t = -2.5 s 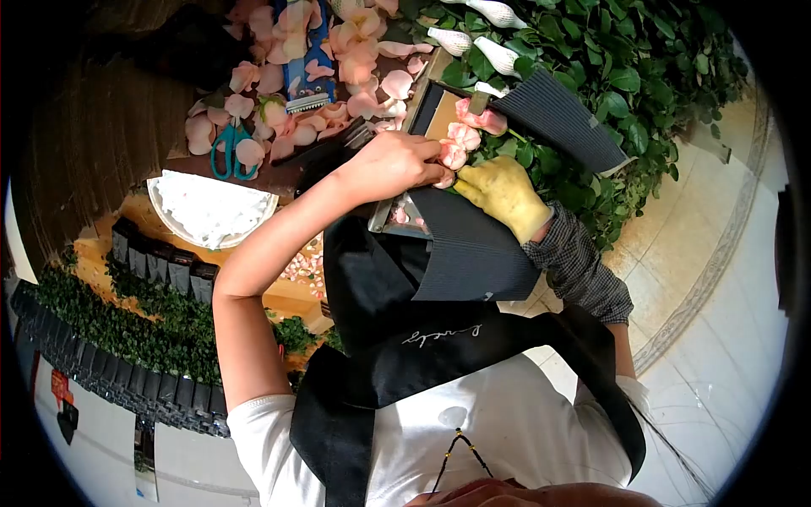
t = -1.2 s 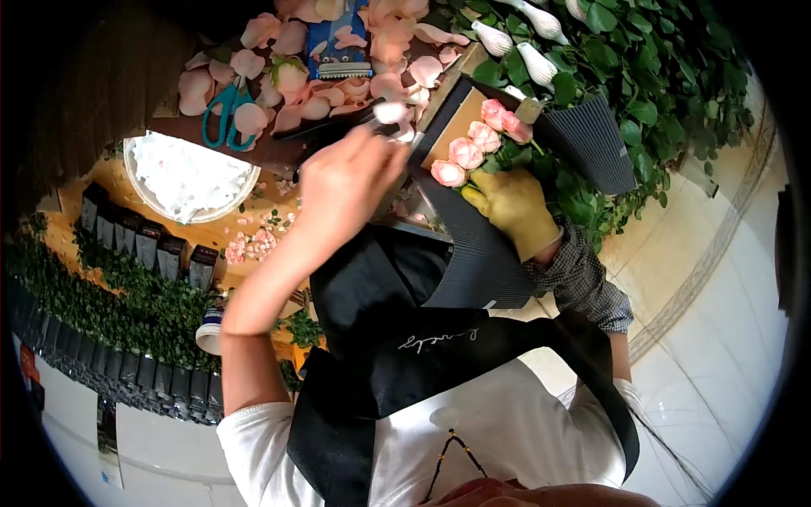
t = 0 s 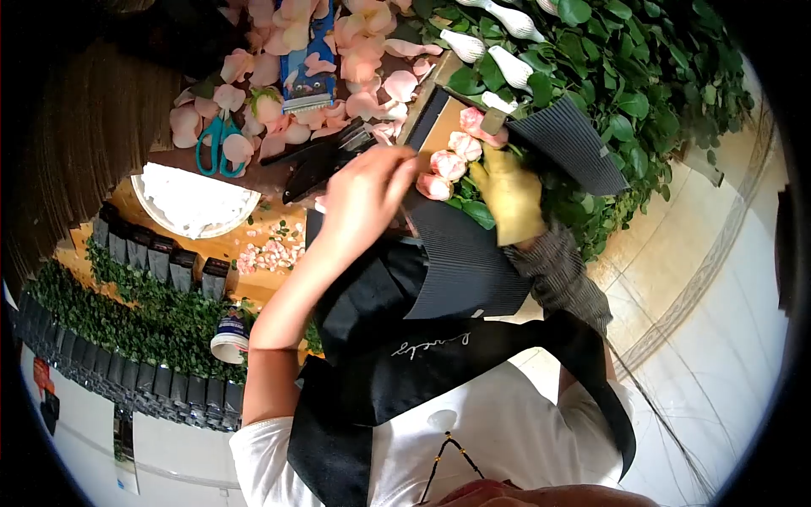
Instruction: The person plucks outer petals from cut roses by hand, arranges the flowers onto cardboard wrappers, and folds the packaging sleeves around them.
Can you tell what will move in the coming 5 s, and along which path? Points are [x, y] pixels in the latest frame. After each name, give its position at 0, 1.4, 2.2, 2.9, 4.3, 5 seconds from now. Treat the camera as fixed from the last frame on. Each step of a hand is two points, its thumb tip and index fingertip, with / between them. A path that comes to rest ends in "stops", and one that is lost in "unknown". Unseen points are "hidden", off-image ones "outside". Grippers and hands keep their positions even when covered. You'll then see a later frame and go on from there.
pink rose with open bloom: [494, 133] [494, 133] [494, 133] [494, 133] [510, 150] [567, 248]
left hand: [409, 162]/[409, 154] [484, 174]/[474, 150] [472, 183]/[484, 168] [474, 167]/[471, 150] [508, 169]/[480, 151] [545, 248]/[550, 239]
right hand: [477, 161]/[483, 141] [501, 173]/[507, 162] [498, 176]/[506, 165] [500, 176]/[506, 169] [522, 206]/[533, 183] [547, 242]/[561, 223]

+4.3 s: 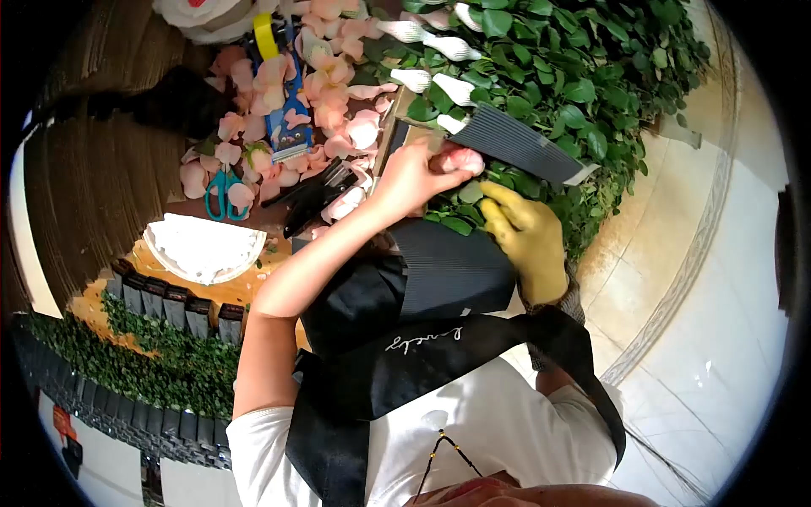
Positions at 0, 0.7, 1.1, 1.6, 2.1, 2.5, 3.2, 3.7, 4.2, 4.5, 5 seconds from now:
pink rose with open bloom: [464, 161] [521, 232] [520, 232] [521, 235] [523, 231] [515, 231] [504, 209] [457, 157] [431, 151] stops
left hand: [466, 178]/[442, 168] [502, 237]/[505, 228] [503, 246]/[512, 233] [504, 251]/[506, 242] [509, 243]/[509, 233] [492, 226]/[495, 210] [445, 196]/[441, 202] [422, 200]/[415, 173] [416, 213]/[419, 186] [395, 181]/[392, 165] [411, 208]/[401, 164]
right hand: [481, 207]/[488, 185] [511, 234]/[519, 214] [516, 238]/[525, 214] [520, 237]/[531, 209] [519, 230]/[528, 207] [512, 237]/[518, 211] [510, 222]/[518, 196] [457, 202]/[461, 189] [438, 192]/[440, 157] [436, 195]/[440, 158] [439, 195]/[445, 165]

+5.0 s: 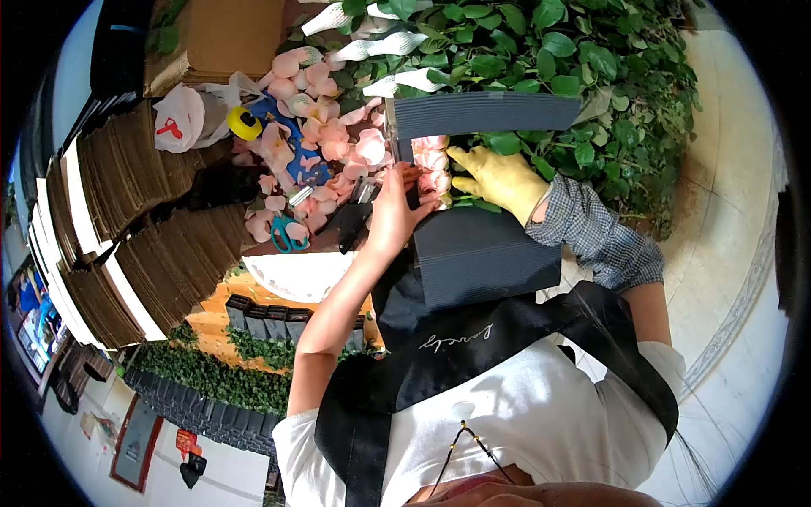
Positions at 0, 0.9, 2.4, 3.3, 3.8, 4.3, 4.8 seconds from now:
black corrugated wrapper sheet: hidden hidden hidden hidden hidden [489, 84] [458, 106]
left hand: [435, 201]/[409, 166] [428, 160]/[407, 136] [432, 167]/[444, 181] [455, 167]/[449, 171] [461, 173]/[451, 183] [447, 187]/[423, 196] [428, 188]/[400, 198]
right hand: [458, 181]/[455, 150] [466, 166]/[462, 142] [442, 155]/[441, 143] unknown

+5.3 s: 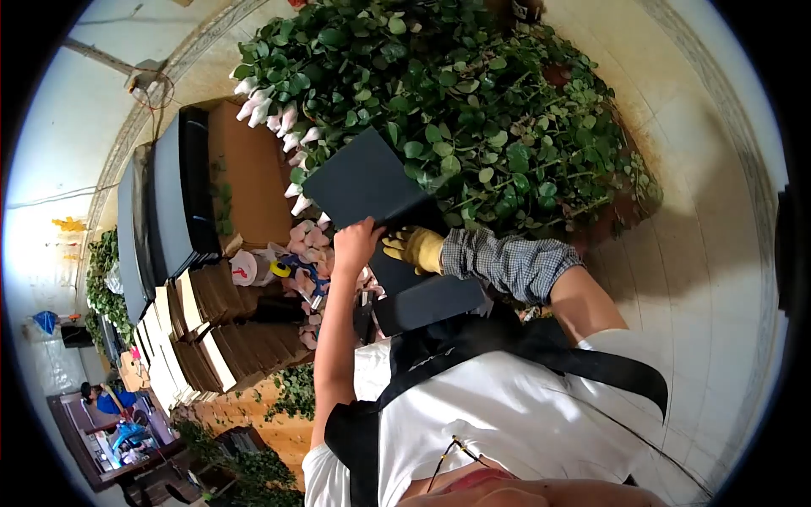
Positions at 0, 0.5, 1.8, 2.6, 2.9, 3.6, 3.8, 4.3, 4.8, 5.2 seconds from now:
black corrugated wrapper sheet: [390, 222] [386, 213] [377, 210] stops
small brown cardboard piece: hidden hidden [397, 263] [384, 274] [390, 265] [397, 268] [400, 266] stops
left hand: [380, 226]/[365, 229] [246, 326]/[228, 326] [399, 261]/[396, 266] [357, 258]/[352, 252] [368, 273]/[375, 280] [396, 264]/[398, 259] [399, 267]/[396, 261] [411, 264]/[400, 258] [404, 273]/[398, 265] [407, 270]/[399, 265]
right hand: [413, 275]/[382, 247] [415, 272]/[379, 251] [404, 261]/[384, 247] [413, 278]/[375, 249] [416, 272]/[385, 245] [394, 251]/[391, 246] [413, 261]/[398, 245] [492, 265]/[480, 238] [404, 97]/[396, 81] [435, 143]/[423, 128]

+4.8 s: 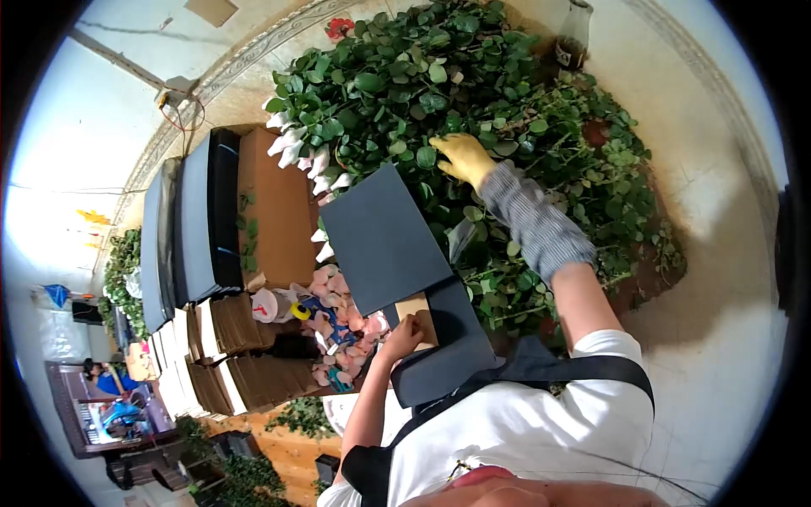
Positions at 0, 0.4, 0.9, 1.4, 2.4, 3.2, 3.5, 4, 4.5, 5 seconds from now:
bunch of leafy roses in white bud nets: hidden hidden hidden hidden [385, 102] [431, 202] [497, 298] [503, 299] [486, 301] [471, 304]
left hand: [421, 331]/[416, 322] [424, 331]/[416, 324] [424, 331]/[417, 325] [423, 331]/[417, 325] [423, 330]/[420, 323] [426, 322]/[419, 316] [387, 311]/[412, 306] [422, 347]/[422, 326] stops
right hand: [439, 157]/[432, 138] [466, 208]/[456, 190] [438, 170]/[430, 152] [422, 106]/[421, 94] [385, 102]/[367, 85] [438, 190]/[406, 198] [514, 309]/[501, 297] [528, 288]/[520, 279] [505, 316]/[494, 289] [477, 306]/[483, 304]

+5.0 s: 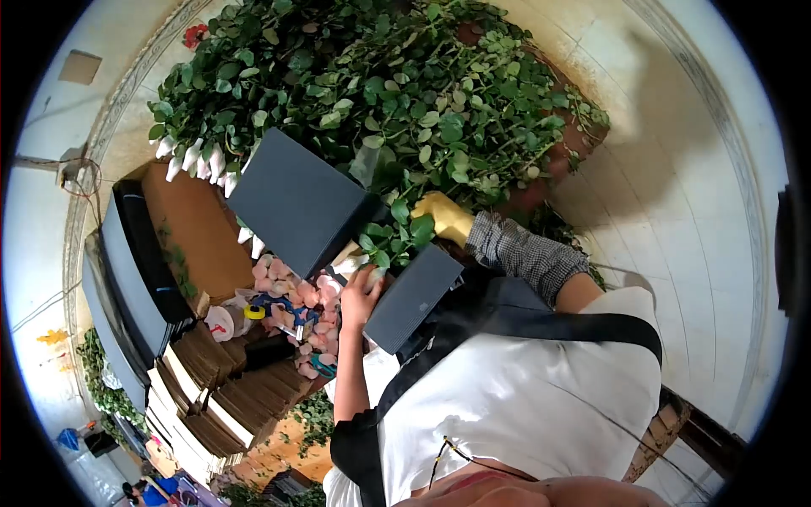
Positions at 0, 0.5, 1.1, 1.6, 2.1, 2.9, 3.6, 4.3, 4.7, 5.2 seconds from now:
bunch of leafy roses in white bud nets: hidden hidden hidden [320, 109] [299, 109] [323, 106] [352, 134] [382, 137] [375, 73] [392, 168]
right hand: [414, 224]/[420, 221] [399, 155]/[392, 138] [320, 125]/[310, 104] [332, 103]/[324, 102] [306, 114]/[303, 114] [341, 129]/[341, 125] [372, 138]/[371, 142] [379, 169]/[373, 165] [390, 73]/[379, 60] [408, 158]/[384, 140]

